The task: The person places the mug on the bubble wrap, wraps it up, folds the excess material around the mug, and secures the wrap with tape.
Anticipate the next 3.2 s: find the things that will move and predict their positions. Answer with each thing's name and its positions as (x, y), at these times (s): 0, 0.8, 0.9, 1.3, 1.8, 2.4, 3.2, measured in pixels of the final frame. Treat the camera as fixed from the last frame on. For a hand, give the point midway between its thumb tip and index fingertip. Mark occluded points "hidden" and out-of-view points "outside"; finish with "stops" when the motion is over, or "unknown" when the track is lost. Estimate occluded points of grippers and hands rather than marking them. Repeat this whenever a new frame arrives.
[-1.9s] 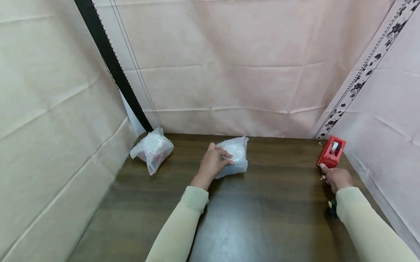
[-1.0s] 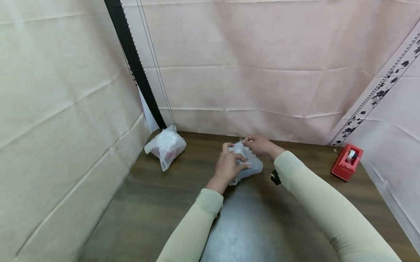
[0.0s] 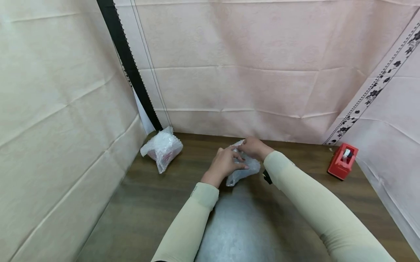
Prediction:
bubble-wrapped bluish mug: (241, 162) (243, 161) (242, 160) (241, 160) (242, 160) (240, 160) (225, 151)
left hand: (244, 166) (244, 165) (243, 164) (243, 165) (243, 165) (243, 165) (227, 153)
right hand: (240, 149) (252, 155) (253, 157) (252, 163) (252, 165) (252, 165) (236, 154)

